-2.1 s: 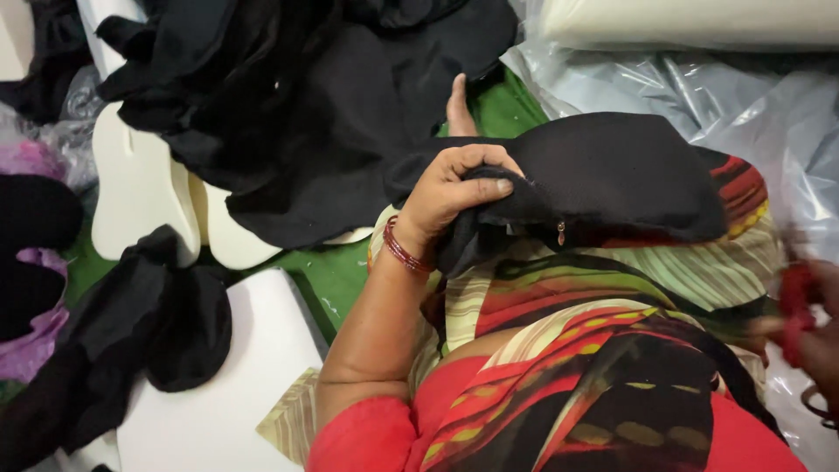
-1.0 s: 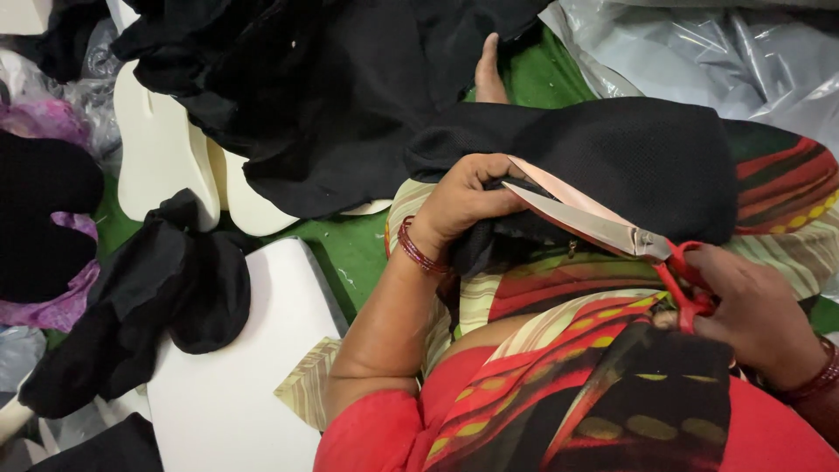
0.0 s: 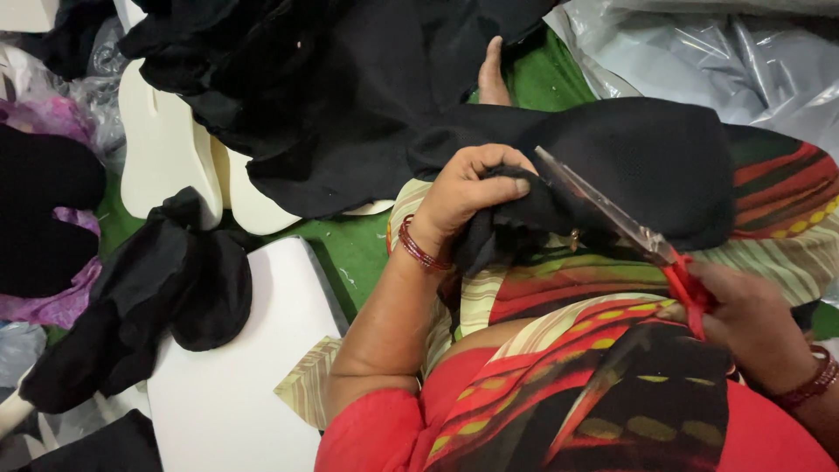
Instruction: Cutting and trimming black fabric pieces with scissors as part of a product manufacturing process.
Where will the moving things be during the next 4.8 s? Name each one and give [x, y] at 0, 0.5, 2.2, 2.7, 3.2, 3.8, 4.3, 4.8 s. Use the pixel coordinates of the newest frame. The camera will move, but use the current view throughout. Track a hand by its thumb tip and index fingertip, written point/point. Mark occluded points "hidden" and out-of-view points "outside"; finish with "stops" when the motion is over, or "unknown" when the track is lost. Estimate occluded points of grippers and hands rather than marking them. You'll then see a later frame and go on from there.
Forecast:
black zippered fabric cushion cover: [603, 164] [590, 160] [613, 82] [556, 95] [561, 109] [582, 101] [558, 152] [554, 167]
left hand: [521, 188]/[532, 178] [508, 176]/[521, 165] outside outside [412, 112]/[405, 111] [463, 134]/[458, 144] [423, 159]/[409, 150] [485, 178]/[484, 177]
right hand: [660, 315]/[685, 276] [689, 317]/[705, 269] unknown

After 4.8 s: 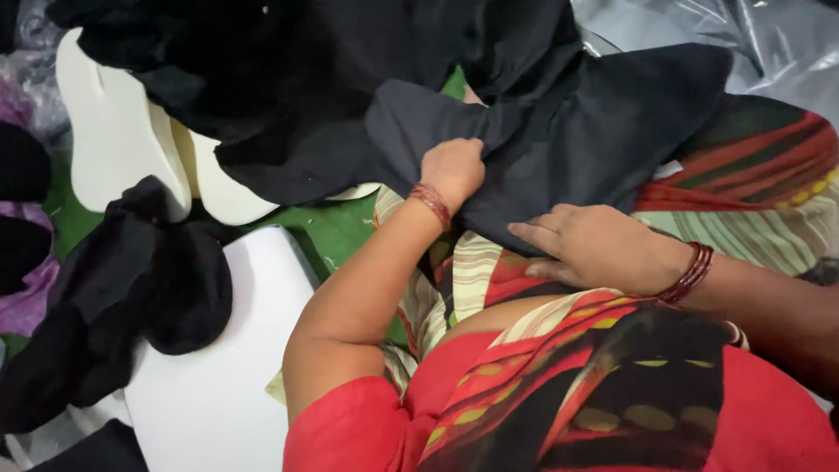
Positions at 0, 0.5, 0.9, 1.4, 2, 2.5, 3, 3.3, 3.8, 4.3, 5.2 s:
black zippered fabric cushion cover: [544, 144] [549, 119] [595, 109] [628, 108] [614, 124] [521, 150] [500, 131] [487, 141] [468, 163] [462, 151] outside
left hand: [473, 157]/[472, 155] [524, 118]/[517, 114] [660, 240]/[658, 235] [546, 133]/[517, 80] [488, 128]/[495, 116] [392, 190]/[397, 178] [452, 169]/[420, 127] [430, 149]/[428, 141] [418, 184]/[414, 175] [349, 186]/[330, 179] outside/[20, 401]
right hand: [533, 272]/[515, 229] [560, 170]/[540, 158] [533, 137]/[517, 125] [564, 138]/[549, 118] [562, 151]/[546, 121] [522, 202]/[505, 175] [484, 206]/[472, 178] [487, 191]/[475, 164] [518, 177]/[504, 149] [559, 116]/[568, 90] [534, 129]/[531, 114]

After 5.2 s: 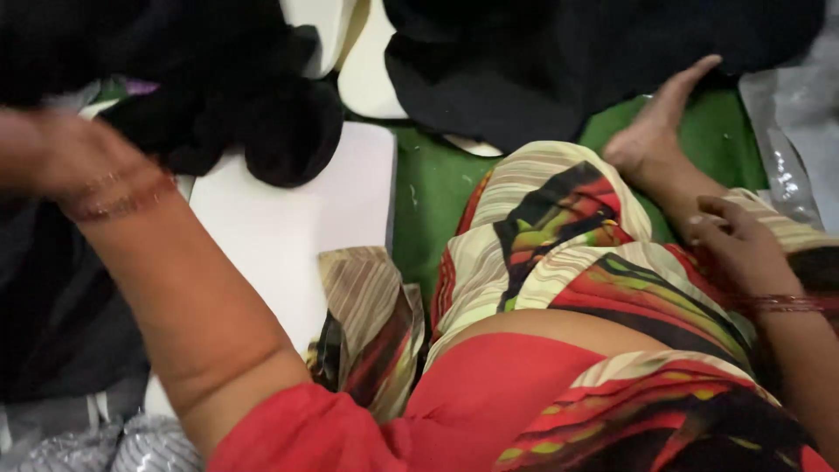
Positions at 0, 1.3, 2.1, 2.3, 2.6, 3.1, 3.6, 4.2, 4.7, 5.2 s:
black zippered fabric cushion cover: [85, 131] [218, 112] stops
black zippered fabric cushion cover: hidden outside outside outside [659, 80] [651, 179] [664, 170] [656, 184] [669, 167] outside
left hand: [48, 153]/[86, 136] outside outside outside outside/[557, 6] [477, 132]/[467, 109] [615, 209]/[626, 186] [603, 228]/[613, 217] [647, 183]/[646, 175] outside
right hand: [700, 223]/[701, 207] [663, 256]/[667, 245] [701, 226]/[720, 195] [773, 175]/[777, 145] [826, 179]/[793, 145] [807, 227]/outside [630, 254]/[616, 221] [636, 164]/[634, 159] [706, 121]/[710, 119] outside

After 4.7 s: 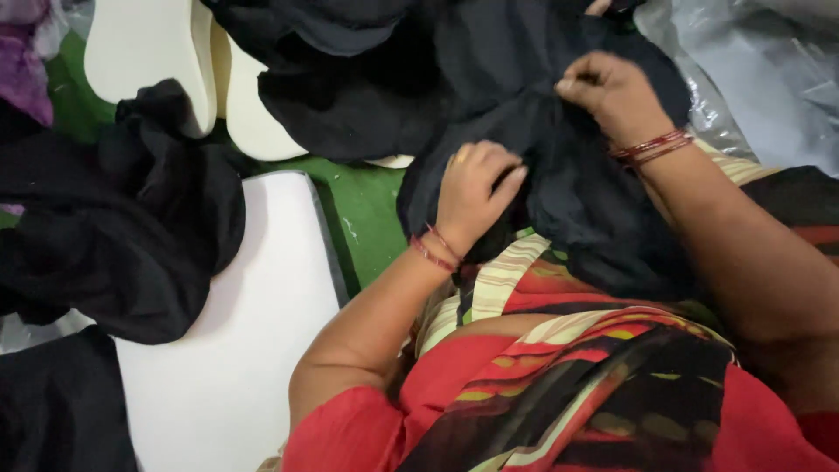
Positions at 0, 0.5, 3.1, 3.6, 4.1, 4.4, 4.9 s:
black zippered fabric cushion cover: [551, 144] [658, 78] [504, 115] [549, 142] [557, 133] [560, 101] [622, 125]
left hand: [528, 178]/[525, 169] [661, 107]/[652, 92] outside [462, 65]/[465, 72] [579, 75]/[572, 75] [674, 188]/[660, 181] [612, 196]/[608, 168]
right hand: [562, 96]/[565, 92] [691, 101]/[700, 84] unknown

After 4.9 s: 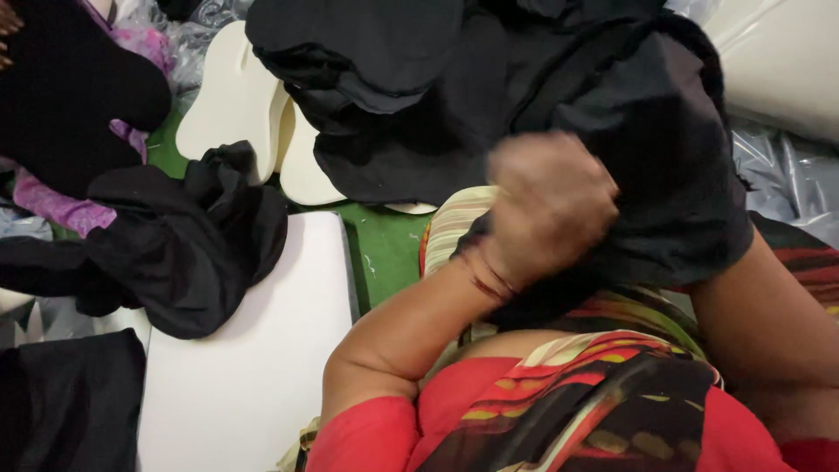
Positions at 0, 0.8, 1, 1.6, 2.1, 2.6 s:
black zippered fabric cushion cover: [623, 170] [610, 203] [566, 229] [536, 200] [510, 209] [535, 203]
left hand: [604, 207]/[600, 181] [595, 216]/[619, 197] [502, 138]/[518, 131] [452, 181]/[462, 141] [397, 170]/[386, 149] [459, 209]/[447, 186]
right hand: [589, 167]/[589, 147] [566, 143]/[578, 104] [544, 174]/[542, 139] [496, 257]/[472, 255] [531, 294]/[518, 294] [524, 309]/[516, 307]

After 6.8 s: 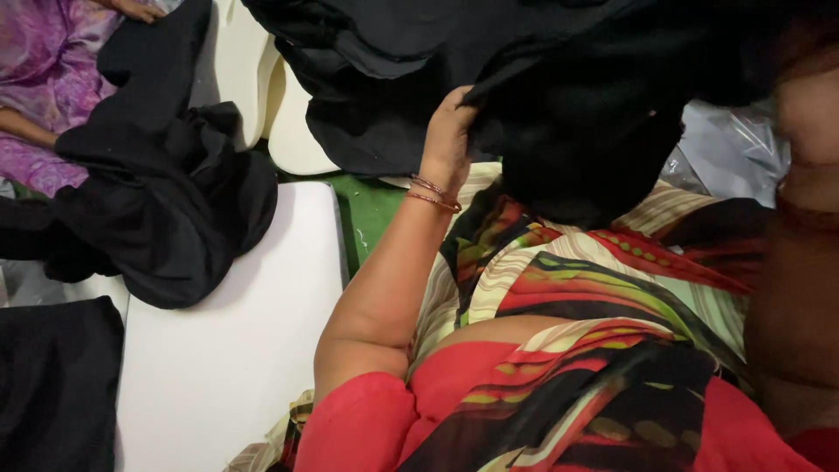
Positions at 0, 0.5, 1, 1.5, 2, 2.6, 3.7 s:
black zippered fabric cushion cover: [596, 105] [611, 134] [663, 107] [641, 144] [657, 146] [647, 170] [675, 183]
left hand: [477, 112]/[485, 89] [646, 16]/[676, 9] [626, 145]/[598, 137] [578, 145]/[567, 77] [570, 145]/[558, 108] [606, 130]/[605, 145] [638, 223]/[628, 195]

